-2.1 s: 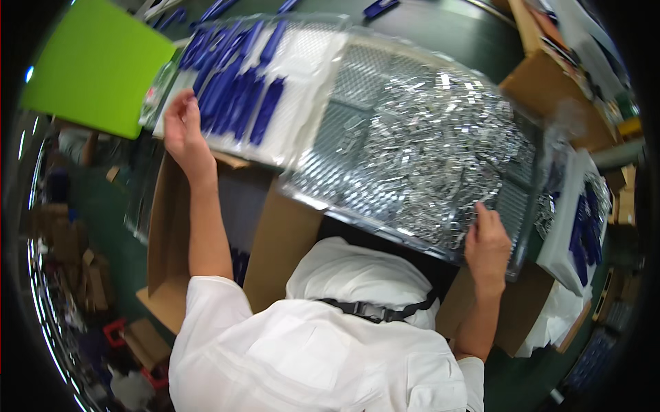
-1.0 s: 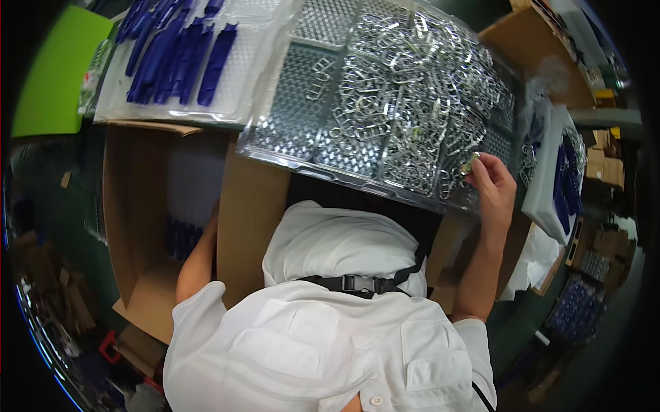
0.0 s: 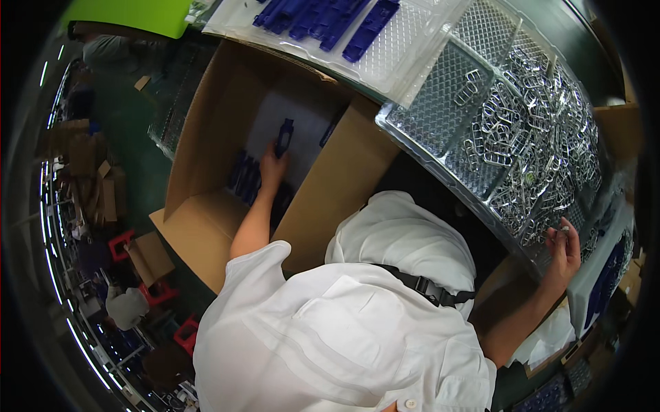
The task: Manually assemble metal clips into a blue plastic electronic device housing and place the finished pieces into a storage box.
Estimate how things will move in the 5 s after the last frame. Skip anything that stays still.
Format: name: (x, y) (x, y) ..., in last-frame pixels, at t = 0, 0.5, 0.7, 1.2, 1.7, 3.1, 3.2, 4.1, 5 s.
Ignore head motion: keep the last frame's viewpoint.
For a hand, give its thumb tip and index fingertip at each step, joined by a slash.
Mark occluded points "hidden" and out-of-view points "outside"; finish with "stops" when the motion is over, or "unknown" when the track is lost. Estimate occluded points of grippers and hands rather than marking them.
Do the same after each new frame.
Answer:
blue plastic housing: (284, 138) (380, 149) (473, 216) (505, 248) (498, 241) (529, 200) (534, 178) outside hidden
silver metal clip: (562, 229) (548, 240) (542, 265) (521, 261) (508, 249) (553, 217) (561, 196) hidden hidden
left hand: (287, 151)/(276, 138) (378, 152)/(421, 135) (482, 215)/(497, 213) (490, 267)/(515, 246) (489, 258)/(506, 242) (520, 215)/(555, 190) (531, 197)/(562, 171) (247, 70)/(246, 60) (320, 126)/(316, 122)
right hand: (562, 229)/(564, 217) (555, 248)/(562, 239) (547, 271)/(563, 264) (533, 265)/(541, 262) (525, 246)/(542, 248) (533, 242)/(549, 232) (526, 235)/(542, 227) (539, 228)/(543, 222) (552, 219)/(550, 207)

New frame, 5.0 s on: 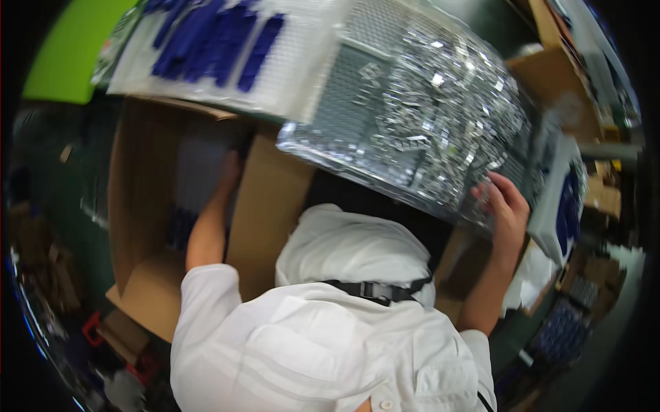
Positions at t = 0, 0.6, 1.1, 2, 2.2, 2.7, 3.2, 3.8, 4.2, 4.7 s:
blue plastic housing: hidden (188, 170) (325, 153) (449, 219) (452, 219) (452, 217) (453, 220) (456, 214) (454, 214) (453, 194)
silver metal clip: (483, 185) (487, 190) (495, 201) (477, 223) (477, 222) (473, 223) (466, 226) (468, 225) (469, 223) (481, 204)
left hand: (243, 158)/(239, 155) (184, 176)/(194, 159) (329, 151)/(368, 153) (448, 221)/(462, 216) (448, 223)/(462, 217) (443, 225)/(461, 211) (450, 233)/(456, 222) (459, 223)/(453, 226) (458, 224)/(451, 220) (456, 214)/(484, 178)
right hand: (493, 183)/(488, 173) (493, 184)/(488, 176) (498, 200)/(500, 191) (492, 222)/(500, 217) (492, 218)/(500, 220) (490, 220)/(497, 222) (491, 219)/(517, 207) (480, 220)/(500, 209) (482, 218)/(499, 213) (497, 216)/(516, 199)

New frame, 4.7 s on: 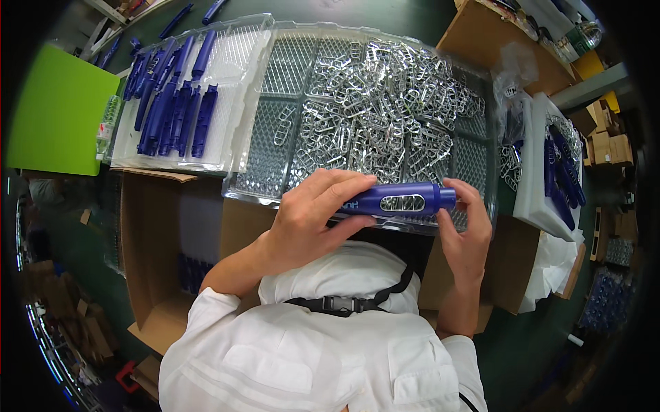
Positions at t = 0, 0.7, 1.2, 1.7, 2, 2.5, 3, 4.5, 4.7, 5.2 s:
blue plastic housing: (394, 200) outside stops
blue plastic housing: hidden hidden hidden hidden hidden hidden hidden (351, 237) (386, 232) (391, 197)
silver metal clip: hidden hidden hidden hidden hidden hidden (420, 164) (379, 252) (400, 241) (461, 207)
left hand: (368, 219)/(374, 177) outside (179, 213)/(177, 208) (252, 244)/(248, 240) (249, 242)/(247, 242) (253, 212)/(251, 212) (245, 203)/(247, 204) (349, 258)/(386, 249) (388, 250)/(392, 250) (377, 191)/(405, 188)
right hand: (443, 210)/(455, 185) (428, 196)/(432, 181) (437, 188)/(434, 170) (448, 186)/(447, 173) (459, 156)/(465, 149) (437, 161)/(441, 146) (424, 172)/(424, 154) (385, 245)/(377, 230) (397, 237)/(395, 223) (470, 200)/(477, 180)

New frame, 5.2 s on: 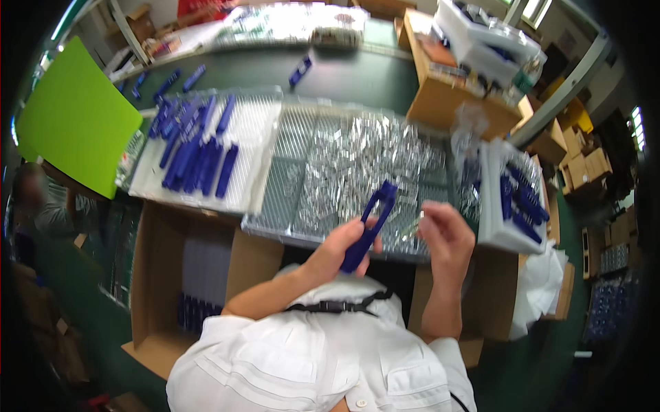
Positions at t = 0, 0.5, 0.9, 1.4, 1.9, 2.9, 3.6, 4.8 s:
blue plastic housing: (369, 227) (379, 246) (386, 247) (390, 249) (390, 246) (389, 247) (372, 164) (308, 82)
silver metal clip: (416, 225) (390, 227) (386, 238) (388, 243) (385, 246) (388, 235) (377, 158) hidden
left hand: (359, 221)/(379, 222) (365, 252)/(384, 240) (369, 255)/(387, 245) (370, 261)/(390, 249) (378, 257)/(384, 255) (371, 256)/(381, 228) (362, 178)/(362, 152) (228, 296)/(226, 292)
right hand: (422, 219)/(424, 205) (401, 223)/(402, 216) (401, 231)/(404, 225) (405, 233)/(406, 229) (401, 233)/(414, 213) (404, 243)/(416, 221) (407, 240)/(414, 220) (416, 205)/(420, 204)

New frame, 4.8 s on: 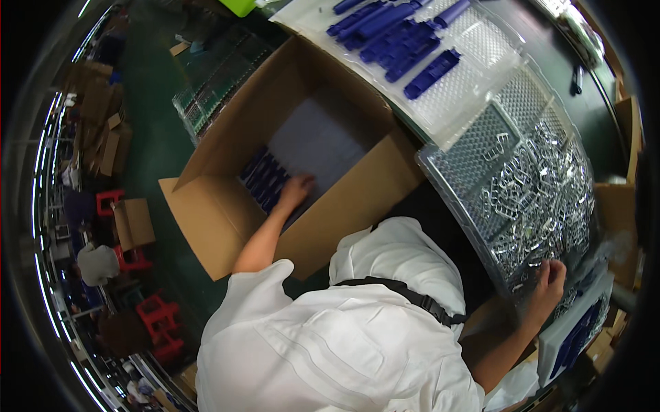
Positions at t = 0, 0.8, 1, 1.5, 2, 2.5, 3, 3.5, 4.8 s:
blue plastic housing: hidden hidden hidden (293, 192) (279, 170) (468, 246) (495, 279) (504, 267) (523, 241)
silver metal clip: (536, 265) (553, 264) (550, 265) (543, 269) (549, 280) (534, 294) (522, 288) (514, 278) (548, 255)
left hand: (313, 182)/(313, 175) (293, 205)/(289, 197) (294, 217)/(287, 200) (296, 185)/(285, 188) (271, 151)/(283, 155) (488, 239)/(498, 244) (510, 274)/(515, 282) (504, 283)/(507, 279) (520, 256)/(551, 233)
right hand: (548, 262)/(550, 262) (556, 273)/(558, 267) (556, 256)/(559, 248) (552, 276)/(555, 268) (556, 285)/(559, 279) (536, 295)/(549, 293) (533, 290)/(540, 290) (525, 280)/(537, 281) (518, 271)/(535, 263)

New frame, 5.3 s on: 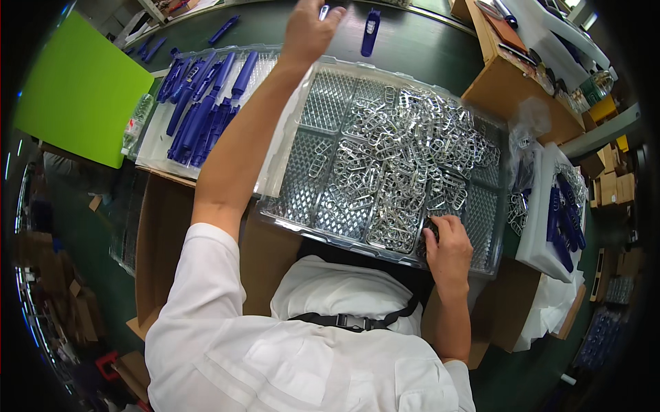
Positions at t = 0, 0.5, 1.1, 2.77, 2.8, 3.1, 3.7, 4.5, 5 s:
blue plastic housing: (324, 12) (286, 25) stops
blue plastic housing: (224, 271) (224, 271) (229, 262) (411, 259) (411, 259) (415, 257) (415, 248) (411, 216) hidden
silver metal clip: hidden hidden (462, 224) (408, 264) (408, 264) (409, 261) (414, 253) (420, 218) hidden
left hand: (340, 7)/outside (181, 229)/(182, 226) (240, 267)/(229, 271) (393, 273)/(409, 263) (392, 273)/(408, 263) (394, 273)/(407, 259) (404, 254)/(399, 256) (387, 227)/(402, 192) (330, 10)/outside
right hand: (431, 231)/(436, 220) (446, 229)/(444, 221) (458, 220)/(459, 212) (429, 255)/(431, 253) (429, 255)/(429, 253) (428, 250)/(448, 227) (426, 248)/(440, 238) (461, 234)/(474, 218) (472, 207)/(481, 195)

